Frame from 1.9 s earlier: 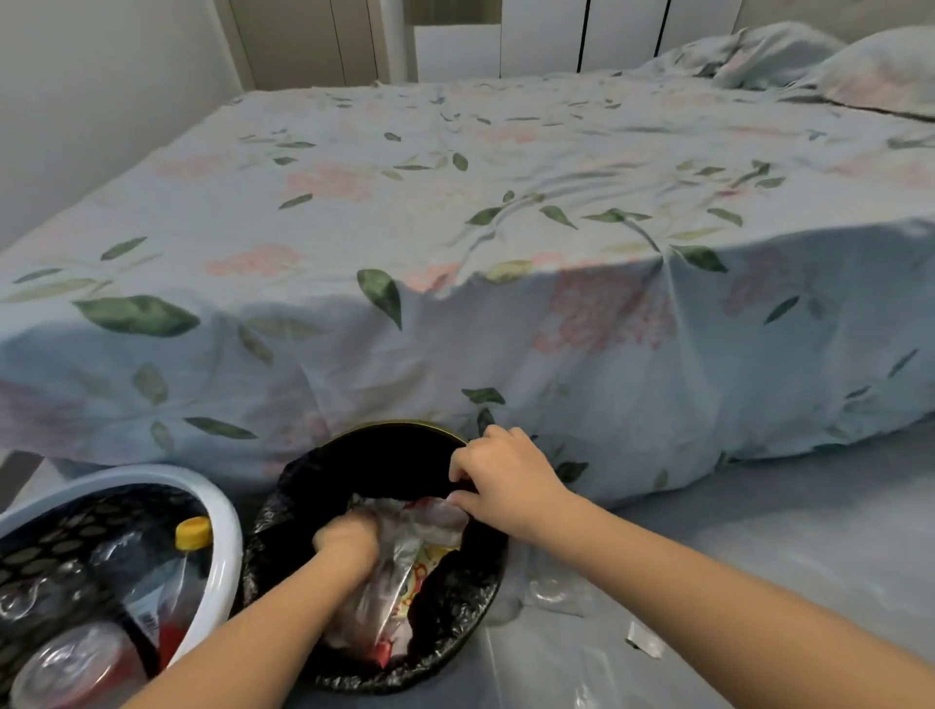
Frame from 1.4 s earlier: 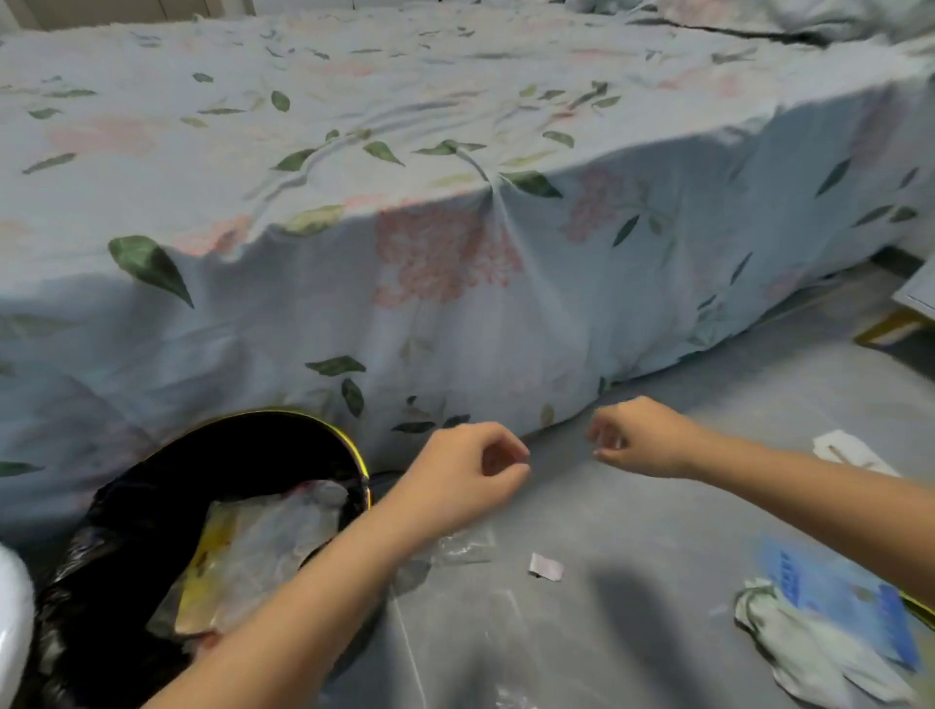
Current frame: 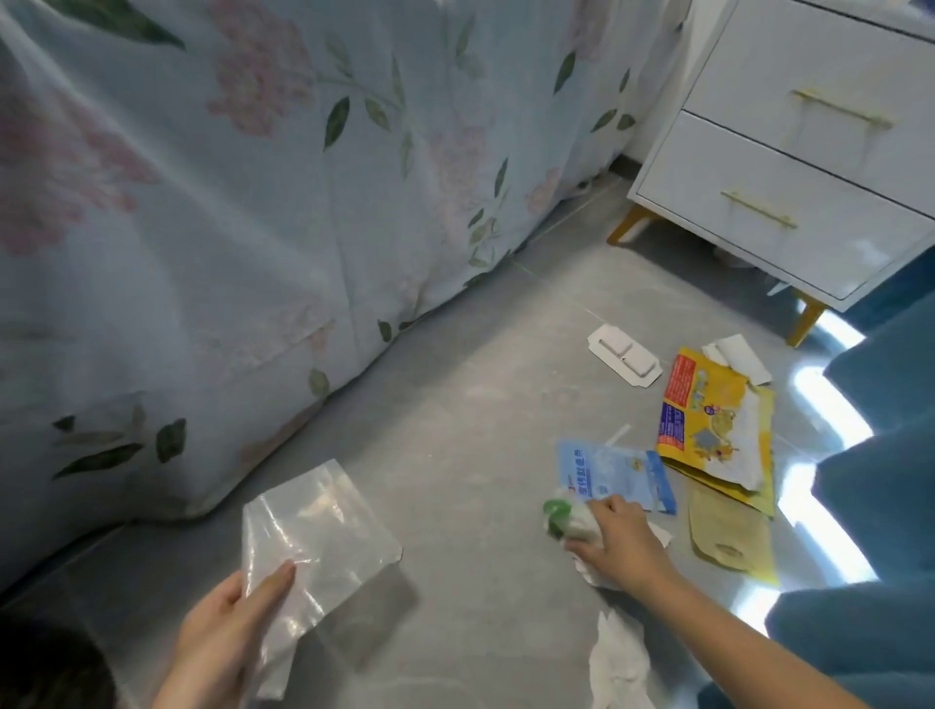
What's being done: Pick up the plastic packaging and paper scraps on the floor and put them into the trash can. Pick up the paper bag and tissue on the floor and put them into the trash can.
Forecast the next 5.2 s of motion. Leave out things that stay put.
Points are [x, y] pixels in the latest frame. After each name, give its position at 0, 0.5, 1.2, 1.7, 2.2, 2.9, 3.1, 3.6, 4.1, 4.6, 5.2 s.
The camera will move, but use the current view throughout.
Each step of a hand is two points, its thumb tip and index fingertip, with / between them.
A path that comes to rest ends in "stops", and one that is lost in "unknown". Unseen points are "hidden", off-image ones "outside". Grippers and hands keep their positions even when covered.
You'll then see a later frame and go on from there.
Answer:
clear plastic bag: [317, 545] [325, 539] outside outside outside outside hidden outside hidden hidden hidden
crumpled white tissue with green print: [581, 529] [376, 527] [170, 621] [141, 641] [153, 639] hidden hidden outside hidden hidden hidden
small pinkish paper scrap: [377, 550] [381, 549] [387, 549] [324, 682] [357, 652] [273, 402] outside hidden hidden hidden hidden
plain white tissue: [621, 662] [621, 662] [621, 662] [621, 662] [621, 662] [621, 662] [621, 662] [621, 662] [621, 662] [621, 662] [637, 691]
left hand: [301, 567]/[308, 568] [353, 559]/[380, 543] [183, 605]/[201, 598] [154, 615]/[172, 599] [176, 612]/[197, 600] unknown
right hand: [562, 541]/[577, 514] [370, 519]/[364, 498] [376, 562]/[380, 515] outside/[298, 598] [339, 663]/[354, 642] [182, 420]/[183, 407] outside outside [397, 422]/[391, 420] [663, 484]/[647, 471] [598, 489]/[604, 439]

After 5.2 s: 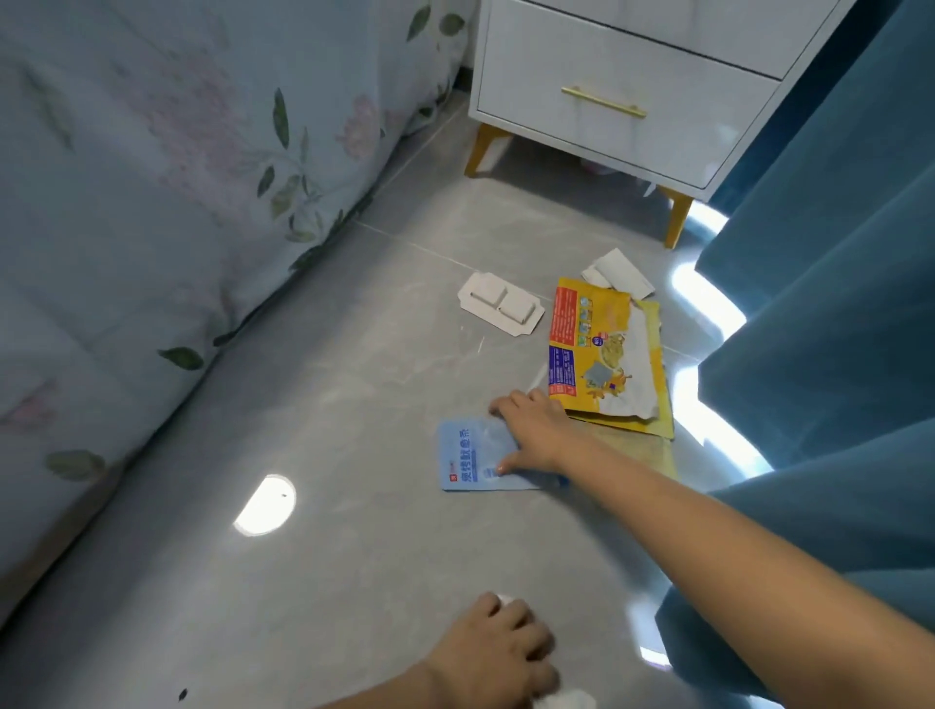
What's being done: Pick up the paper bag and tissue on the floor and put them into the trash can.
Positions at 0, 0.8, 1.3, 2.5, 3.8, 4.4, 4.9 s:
plain white tissue: [555, 696] [388, 429] [351, 415] outside hidden hidden hidden
small blue packet: [489, 455] [616, 374] [605, 340] [392, 452] hidden outside outside
large yellow printed bag: [606, 355] [597, 346] [578, 330] [183, 605] hidden hidden hidden
left hand: [527, 707]/[532, 701] [365, 438]/[360, 444] [343, 413]/[341, 425] outside unknown
right hand: [491, 468]/[491, 407] [603, 372]/[639, 382] [606, 338]/[618, 319] [321, 484]/[331, 496] unknown

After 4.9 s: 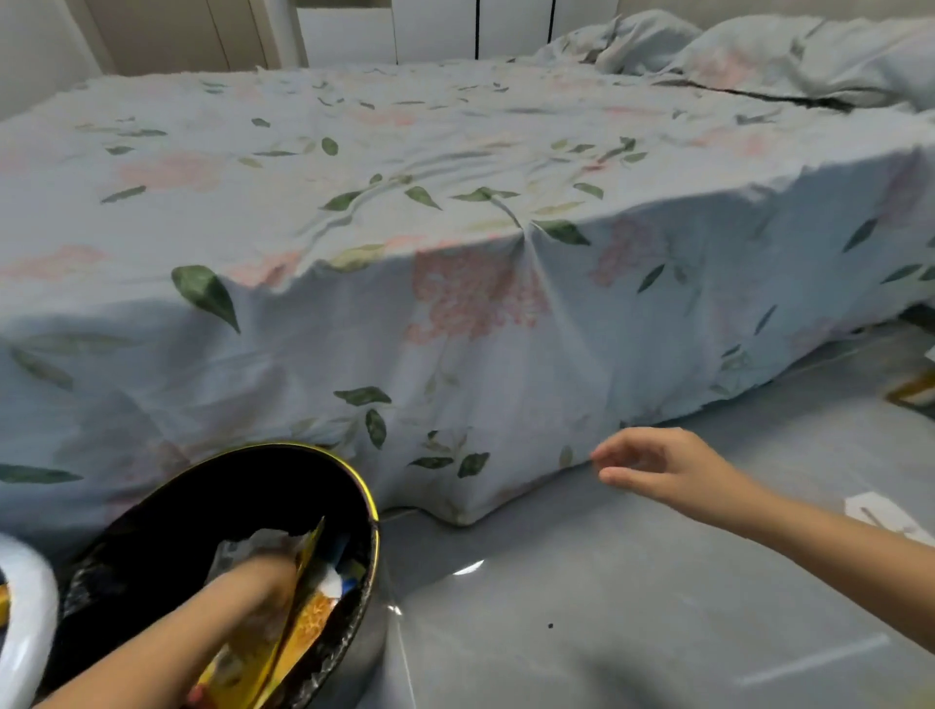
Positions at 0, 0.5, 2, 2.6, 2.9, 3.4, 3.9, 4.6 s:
pale yellow pouch: outside outside outside outside outside [892, 507] [571, 467] [302, 595]
white two-compartment tray: [888, 519] [888, 519] outside outside [918, 572] [817, 449] [372, 442] [214, 581]
folded white paper: outside outside hidden outside outside outside [590, 381] hidden
right hand: [598, 481]/[593, 469] [851, 569]/[840, 562] outside outside outside [899, 502]/[895, 495] [569, 450]/[562, 437] [272, 567]/[315, 522]

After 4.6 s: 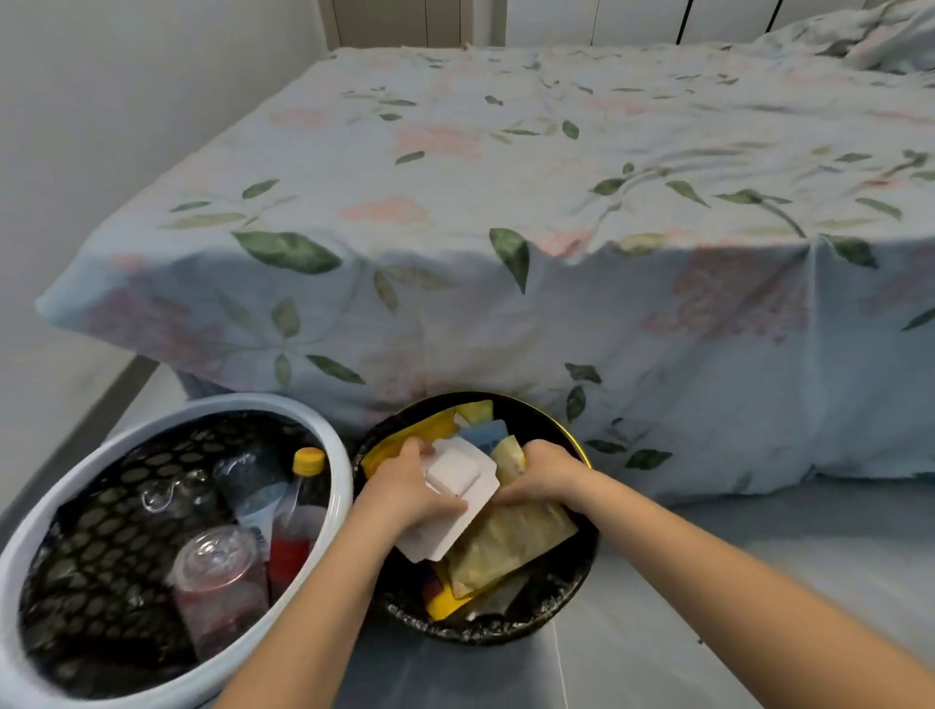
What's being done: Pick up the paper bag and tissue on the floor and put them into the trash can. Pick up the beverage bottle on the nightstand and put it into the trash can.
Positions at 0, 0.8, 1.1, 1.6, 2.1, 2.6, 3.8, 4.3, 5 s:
white two-compartment tray: [446, 494] hidden hidden hidden hidden hidden [428, 540] stops
pale blue clear bottle: hidden hidden outside outside outside outside outside outside [463, 143]
left hand: [469, 501]/[427, 446] [878, 398]/[856, 392] outside unknown
right hand: [487, 497]/[514, 471] outside outside unknown

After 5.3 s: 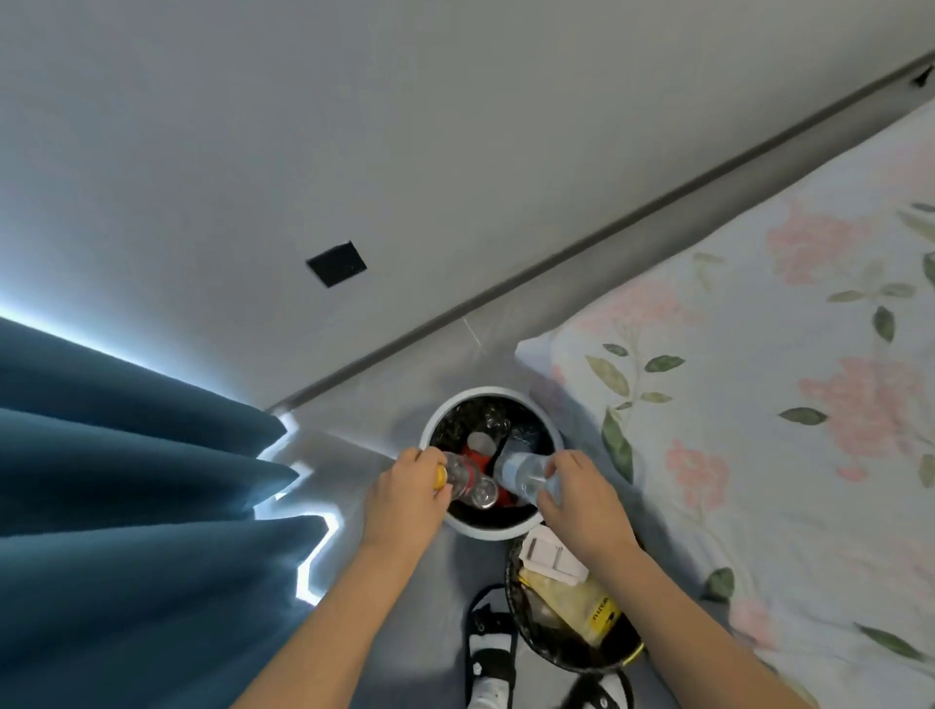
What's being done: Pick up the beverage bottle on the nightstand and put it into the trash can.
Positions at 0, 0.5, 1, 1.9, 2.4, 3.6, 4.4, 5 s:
blue-capped clear bottle: hidden hidden hidden hidden hidden hidden outside [480, 553]
red-capped bottle with red label: hidden hidden hidden hidden hidden hidden outside [601, 551]
left hand: [447, 477]/[442, 462] [471, 475]/[470, 461] outside unknown
right hand: [542, 485]/[546, 472] [572, 504]/[573, 487] outside unknown

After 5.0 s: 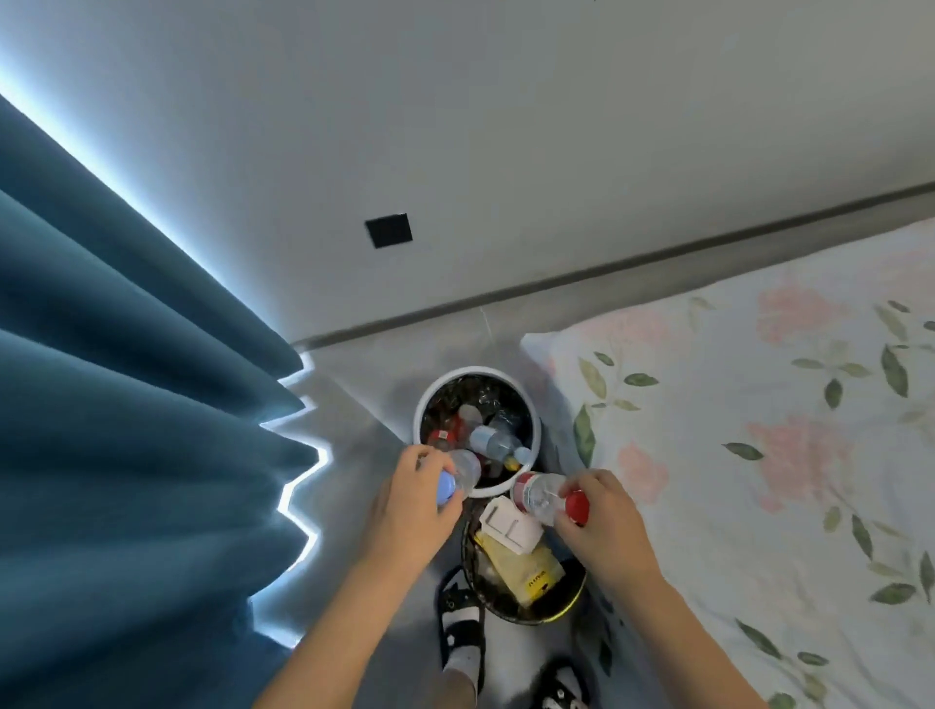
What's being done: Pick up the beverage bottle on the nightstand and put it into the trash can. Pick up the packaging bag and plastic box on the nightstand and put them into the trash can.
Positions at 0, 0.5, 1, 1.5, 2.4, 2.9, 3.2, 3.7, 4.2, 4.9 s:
blue-capped clear bottle: [456, 475] [449, 417] [451, 411] [451, 411] hidden hidden hidden hidden hidden hidden
red-capped bottle with red label: [548, 498] [493, 415] [509, 411] [509, 411] hidden hidden hidden hidden hidden hidden
left hand: [463, 488]/[454, 473] [447, 434]/[440, 424] [485, 419]/[476, 410] [765, 639]/[757, 612] unknown
right hand: [558, 511]/[559, 494] [507, 430]/[503, 419] [537, 420]/[541, 423] outside unknown

